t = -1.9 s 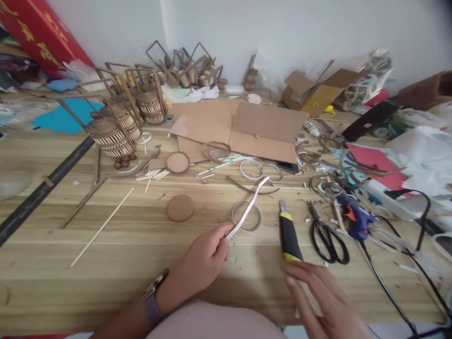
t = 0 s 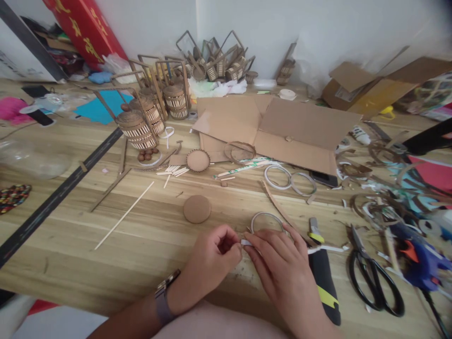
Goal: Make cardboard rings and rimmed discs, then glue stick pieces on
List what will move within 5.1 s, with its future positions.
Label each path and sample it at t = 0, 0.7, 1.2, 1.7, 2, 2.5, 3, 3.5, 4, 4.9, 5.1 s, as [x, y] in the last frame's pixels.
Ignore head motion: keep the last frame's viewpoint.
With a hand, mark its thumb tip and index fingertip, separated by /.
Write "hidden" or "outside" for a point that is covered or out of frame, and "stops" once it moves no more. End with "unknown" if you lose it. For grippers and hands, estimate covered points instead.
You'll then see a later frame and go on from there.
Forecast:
corrugated cardboard strip: [297, 248] [296, 241] [297, 241] [297, 241] [297, 240] [297, 241] [281, 235] [281, 236] [278, 233] [233, 233] [237, 235]
white tape backing strip: [247, 243] [295, 241] [295, 241] [297, 241] [295, 240] [295, 241] [310, 238] [385, 245] [385, 260] hidden hidden
white tape backing strip: [328, 248] [332, 243] [333, 240] [334, 239] [334, 240] [333, 239] [306, 218] [304, 230] [303, 233] [251, 237] [250, 238]
left hand: [238, 249]/[237, 251] [238, 253]/[239, 256] [241, 255]/[240, 261] [241, 256]/[241, 262] [241, 255]/[241, 261] [239, 254]/[241, 257] [242, 248]/[238, 251] [241, 242]/[232, 245] [238, 235]/[229, 239] [248, 243]/[242, 228] [247, 241]/[241, 233]
right hand: [250, 248]/[244, 236] [251, 248]/[244, 252] [251, 249]/[245, 253] [252, 250]/[246, 252] [251, 250]/[245, 252] [260, 245]/[259, 255] [320, 237]/[311, 236] [354, 251]/[350, 252] [358, 247]/[363, 241] [258, 241]/[243, 227] [257, 243]/[244, 227]

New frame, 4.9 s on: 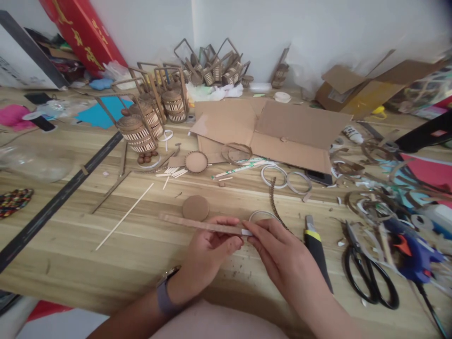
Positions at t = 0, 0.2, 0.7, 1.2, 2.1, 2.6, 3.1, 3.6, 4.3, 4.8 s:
corrugated cardboard strip: [230, 230] [233, 232] [226, 242] [226, 248] [227, 254] [228, 258] [227, 257] [227, 257] [227, 261] [227, 266]
white tape backing strip: [246, 233] [246, 234] [257, 227] [249, 226] [249, 229] [248, 230] [251, 231] [249, 233] [247, 228] [246, 226]
left hand: [244, 238]/[238, 225] [242, 236]/[237, 229] [237, 243]/[238, 237] [238, 246]/[242, 242] [239, 249]/[245, 248] [241, 255]/[246, 255] [241, 255]/[246, 255] [242, 256]/[246, 256] [244, 258]/[248, 257] [243, 260]/[251, 259]
right hand: [253, 237]/[239, 224] [253, 239]/[240, 224] [250, 239]/[246, 244] [249, 241]/[242, 244] [250, 246]/[245, 251] [253, 248]/[248, 259] [253, 250]/[247, 260] [253, 251]/[248, 263] [253, 250]/[247, 259] [255, 250]/[252, 262]

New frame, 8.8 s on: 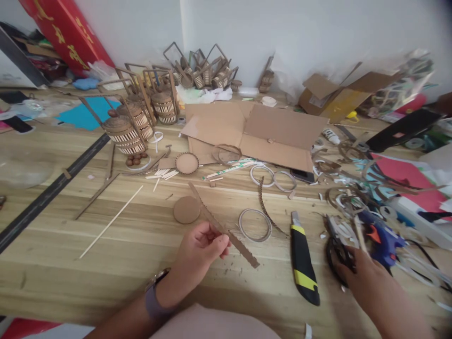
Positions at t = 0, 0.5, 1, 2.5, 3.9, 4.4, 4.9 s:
corrugated cardboard strip: [221, 227] [216, 225] [211, 222] [214, 222] [218, 227] [220, 229] [221, 230]
black scissors: [340, 250] [317, 287] [270, 280] [270, 285] [268, 289] stops
left hand: [230, 238]/[224, 243] [233, 234]/[227, 236] [231, 230]/[225, 233] [232, 231]/[227, 237] [237, 237]/[230, 242] [241, 242]/[231, 246] [240, 242]/[231, 246]
right hand: [335, 255]/[340, 248] [316, 291]/[305, 253] [275, 316]/[250, 262] [267, 313]/[251, 289] [257, 315]/[249, 291] [267, 309]/[254, 291] [259, 312]/[250, 295]

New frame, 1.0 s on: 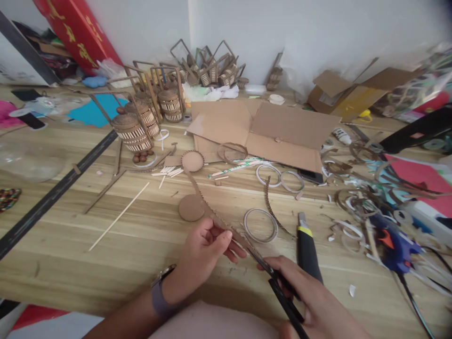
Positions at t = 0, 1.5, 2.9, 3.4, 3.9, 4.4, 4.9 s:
corrugated cardboard strip: [218, 221] [220, 221] [225, 226] [227, 228] [227, 229] [228, 230] [229, 232]
black scissors: [277, 282] [278, 287] [275, 292] [273, 287] [274, 290] stops
left hand: [239, 230]/[231, 232] [238, 231]/[233, 237] [244, 237]/[236, 242] [248, 242]/[237, 246] stops
right hand: [281, 319]/[255, 263] [273, 315]/[256, 290] [262, 316]/[254, 291] [272, 311]/[259, 293] [264, 314]/[255, 295] [256, 320]/[255, 297] [254, 310]/[263, 297]

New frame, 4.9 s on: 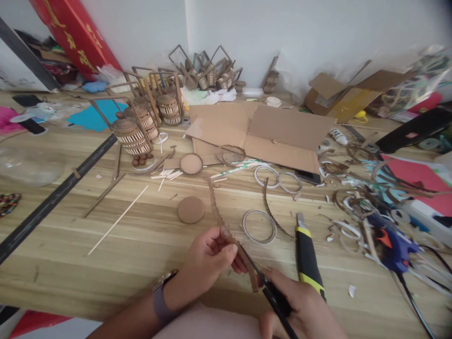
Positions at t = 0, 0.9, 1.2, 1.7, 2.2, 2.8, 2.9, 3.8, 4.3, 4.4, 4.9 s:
corrugated cardboard strip: [227, 234] [233, 239] [234, 241] [233, 240] [228, 231] [218, 225] [219, 226] [228, 234] [244, 255] [243, 254] [241, 243]
black scissors: [270, 292] [269, 294] [268, 293] [293, 282] [344, 249] [352, 253] stops
left hand: [245, 244]/[237, 249] [252, 257]/[241, 258] [251, 256]/[242, 256] [248, 250]/[239, 254] [237, 236]/[238, 255] [230, 230]/[231, 250] [231, 230]/[233, 251] [236, 238]/[236, 260] [254, 270]/[252, 280] [255, 275]/[254, 278] [248, 264]/[244, 272]
right hand: [254, 312]/[263, 299] [248, 315]/[256, 301] [241, 314]/[257, 300] [269, 278]/[279, 271] [346, 245]/[348, 233] [249, 296]/[238, 268] [264, 300]/[252, 270] outside/[360, 337] outside/[370, 324] [358, 320]/[338, 297] [223, 209]/[229, 189]

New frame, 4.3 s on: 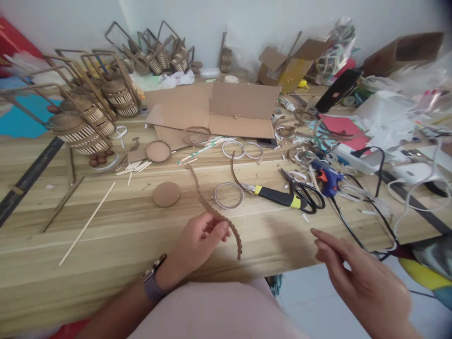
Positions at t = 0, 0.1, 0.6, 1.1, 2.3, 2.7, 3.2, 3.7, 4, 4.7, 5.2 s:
corrugated cardboard strip: [218, 215] [218, 215] [214, 206] [209, 198] [250, 223] [244, 217] [239, 213] [237, 210] [238, 211] [239, 209] [242, 215]
plain cardboard disc: [166, 194] [166, 194] [166, 194] [166, 194] [162, 181] [182, 191] [191, 202] [196, 210] [198, 212] [198, 214] [202, 215]
left hand: [226, 222]/[228, 232] [228, 226]/[229, 231] [224, 223]/[223, 230] [218, 218]/[218, 224] [162, 182]/[167, 182] [177, 186]/[182, 188] [187, 203]/[185, 204] [192, 214]/[192, 215] [193, 216]/[193, 217] [192, 218]/[193, 222] [186, 221]/[188, 225]
right hand: [320, 243]/[308, 230] [297, 228]/[286, 219] [191, 180]/[195, 164] [188, 179]/[194, 184] [234, 223]/[228, 226] [222, 218]/[219, 219] [215, 214]/[215, 217] [213, 214]/[216, 221] [213, 213]/[216, 219] [207, 215]/[203, 214] [212, 211]/[209, 215]

